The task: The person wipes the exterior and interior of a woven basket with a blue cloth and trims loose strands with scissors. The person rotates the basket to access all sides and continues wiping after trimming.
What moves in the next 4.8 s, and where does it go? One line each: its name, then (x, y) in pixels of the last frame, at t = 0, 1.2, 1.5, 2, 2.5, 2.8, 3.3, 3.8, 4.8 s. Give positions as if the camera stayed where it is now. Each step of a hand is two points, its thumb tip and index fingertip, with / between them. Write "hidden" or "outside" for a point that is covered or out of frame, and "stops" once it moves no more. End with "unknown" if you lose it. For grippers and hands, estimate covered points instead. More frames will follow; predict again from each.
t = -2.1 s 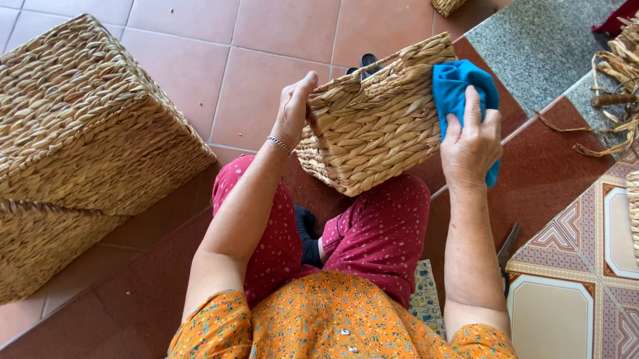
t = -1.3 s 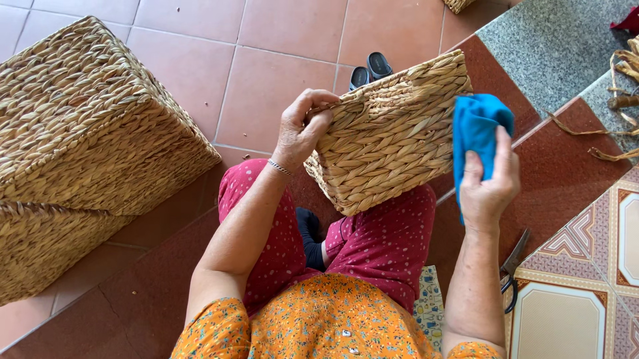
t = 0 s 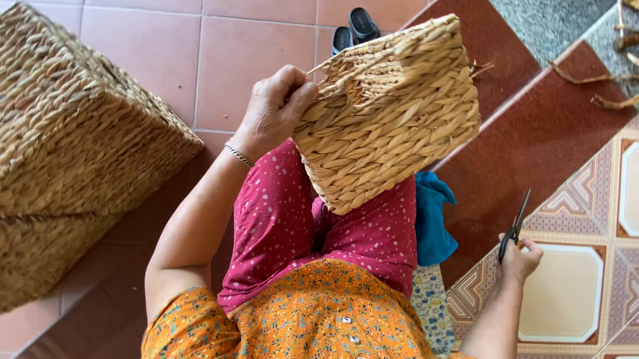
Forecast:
small rectangular woven basket: (387, 115) (356, 107) (356, 110) (371, 111) (379, 110) (379, 111) (379, 110) (351, 79) (336, 80)
blue cloth: (432, 219) (432, 219) (432, 219) (432, 219) (432, 219) (432, 219) (432, 219) (432, 219) (451, 154)
black-handled scissors: (515, 229) (393, 139) (395, 143) (464, 177) (442, 173) (445, 174) (454, 187) (502, 250) (517, 224)
left hand: (315, 87)/(308, 87) (317, 128)/(313, 110) (318, 127)/(313, 109) (305, 104)/(309, 95) (293, 92)/(302, 88) (290, 89)/(298, 90) (288, 86)/(298, 88) (266, 32)/(275, 37) (263, 63)/(278, 67)
right hand: (504, 230)/(523, 233) (410, 174)/(415, 124) (406, 176)/(414, 129) (438, 204)/(476, 175) (420, 203)/(459, 171) (426, 204)/(459, 172) (440, 204)/(468, 178) (484, 254)/(504, 253) (443, 158)/(468, 138)

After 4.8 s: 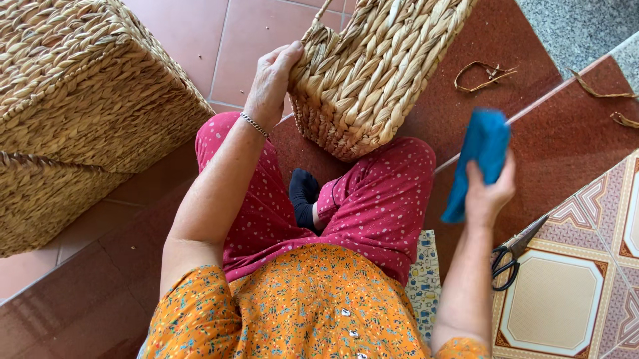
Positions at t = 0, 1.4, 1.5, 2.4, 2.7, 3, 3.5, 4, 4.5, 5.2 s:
small rectangular woven basket: (369, 70) (358, 60) (354, 61) (309, 45) (277, 65) (286, 85) (298, 114) (306, 121) (306, 111) (297, 118)
blue cloth: (480, 158) outside outside (384, 80) (381, 102) (386, 97) (381, 84) (311, 107) (296, 102) (339, 75)
left hand: (296, 46)/(310, 51) (289, 52)/(306, 69) (285, 50)/(303, 66) (207, 73)/(232, 63) (189, 106)/(209, 90) (203, 146)/(221, 130) (223, 170)/(238, 164) (226, 171)/(244, 166) (249, 154)/(229, 143) (246, 164)/(215, 158)
right hand: (469, 161)/(499, 142) outside (407, 19)/outside (373, 98)/(391, 79) (376, 101)/(375, 104) (379, 104)/(384, 102) (379, 98)/(394, 82) (328, 126)/(326, 106) (304, 134)/(307, 106) (345, 82)/(359, 64)

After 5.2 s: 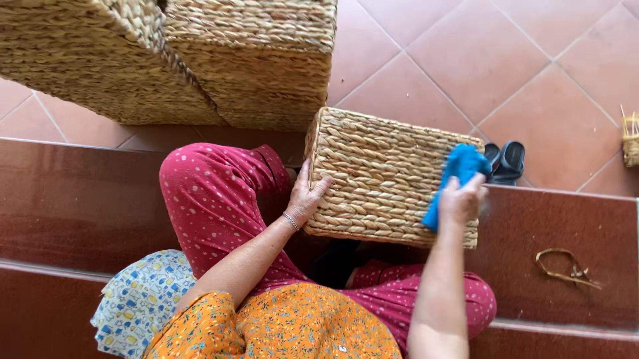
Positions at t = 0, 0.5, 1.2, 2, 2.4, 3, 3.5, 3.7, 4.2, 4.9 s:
small rectangular woven basket: (394, 177) (392, 176) (387, 176) (383, 178) (382, 174) (386, 178) (378, 181) (384, 182) (380, 179) (392, 174)
blue cloth: (459, 177) (369, 164) (331, 198) (332, 189) (479, 210) (387, 174) (421, 166) (339, 155) (486, 178) (342, 203)
left hand: (329, 180)/(308, 156) (334, 193)/(311, 156) (313, 167)/(314, 154) (309, 162)/(318, 156) (315, 166)/(313, 153) (318, 170)/(314, 156) (325, 177)/(316, 160) (320, 176)/(317, 163) (327, 176)/(317, 158) (299, 161)/(317, 155)
right hand: (453, 178)/(477, 175) (372, 182)/(386, 159) (338, 220)/(349, 196) (342, 212)/(350, 187) (473, 213)/(499, 210) (393, 191)/(412, 174) (398, 175)/(441, 164) (339, 173)/(356, 143) (475, 189)/(508, 176) (359, 220)/(354, 197)

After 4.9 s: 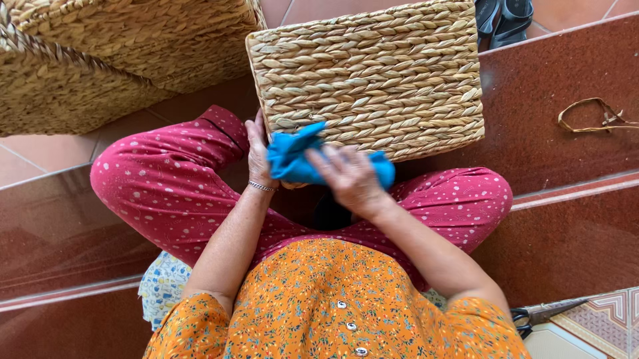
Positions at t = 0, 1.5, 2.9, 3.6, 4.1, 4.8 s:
small rectangular woven basket: (366, 88) (353, 99) stops
blue cloth: (305, 157) (555, 156) (530, 234) stops
black-handled scissors: (534, 317) (534, 317) (553, 322) (510, 197) (490, 194) (545, 302)
left hand: (247, 123)/(268, 106) (393, 142)/(404, 131) (412, 121)/(420, 116) (400, 119)/(414, 111) (403, 117)/(420, 111) (239, 53)/(213, 29)
right hand: (330, 168)/(312, 147) (539, 183)/(581, 163) (528, 317)/(549, 326) (476, 212)/(493, 180) (452, 209)/(473, 180) (527, 302)/(541, 298)

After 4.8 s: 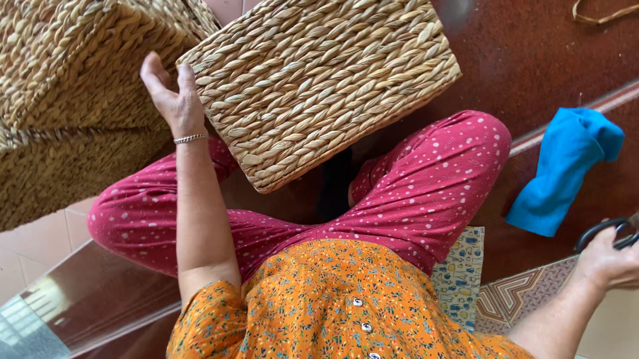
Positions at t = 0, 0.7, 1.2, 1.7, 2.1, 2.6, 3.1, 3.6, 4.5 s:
small rectangular woven basket: (319, 80) (314, 63) (318, 47) (325, 62) (322, 71) (332, 80) (340, 93) (360, 39) (354, 27)
blue cloth: (566, 165) (586, 125) (417, 17) (268, 95) (414, 19) (299, 85) (454, 9) (518, 21) (284, 91)
black-handled scissors: (614, 233) (628, 237) stops
left hand: (187, 65)/(157, 51) (189, 84)/(210, 74) (252, 94)/(228, 80) (199, 99)/(213, 92) (208, 98)/(228, 88) (218, 90)/(233, 82) (201, 95)/(227, 77) (201, 82)/(230, 76) (203, 85)/(232, 80)
right hand: (598, 238)/(616, 230) (561, 145)/(603, 118) (410, 44)/outside (293, 128)/(263, 96) (422, 47)/(429, 0) (317, 121)/(301, 85) (445, 30)/outside (505, 23)/outside (323, 106)/(287, 92)

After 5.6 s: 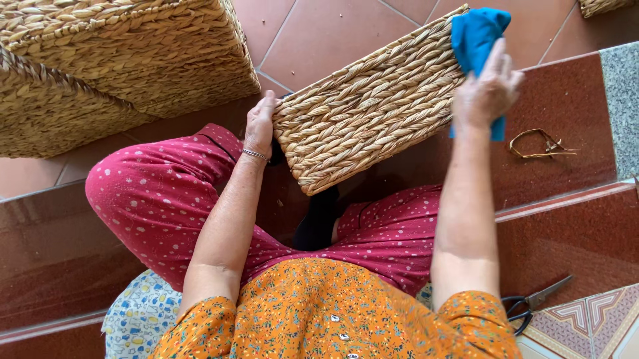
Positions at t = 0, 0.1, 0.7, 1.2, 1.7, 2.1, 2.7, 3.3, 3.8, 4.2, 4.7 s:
small rectangular woven basket: (379, 102) (386, 99) (386, 96) (393, 94) (378, 98) (394, 92) (386, 100) (388, 102) (399, 98) (391, 105) (397, 96)
blue cloth: (477, 48) (407, 59) (442, 49) (279, 143) (478, 46) (284, 145) (440, 52) (461, 51) (287, 145) (480, 69) (292, 145)
left hand: (268, 93)/(283, 104) (254, 91)/(282, 104) (270, 95)/(281, 102) (241, 92)/(281, 97) (264, 93)/(283, 100) (249, 89)/(287, 95) (247, 91)/(285, 97) (278, 98)/(284, 99) (249, 84)/(290, 89) (282, 96)/(286, 96) (250, 83)/(284, 92)
right hand: (476, 76)/(507, 38) (411, 89)/(420, 52) (453, 74)/(450, 45) (297, 171)/(279, 150) (462, 76)/(498, 40) (309, 168)/(292, 146) (442, 79)/(449, 43) (475, 84)/(484, 47) (306, 171)/(292, 147) (485, 94)/(506, 61) (314, 167)/(297, 143)

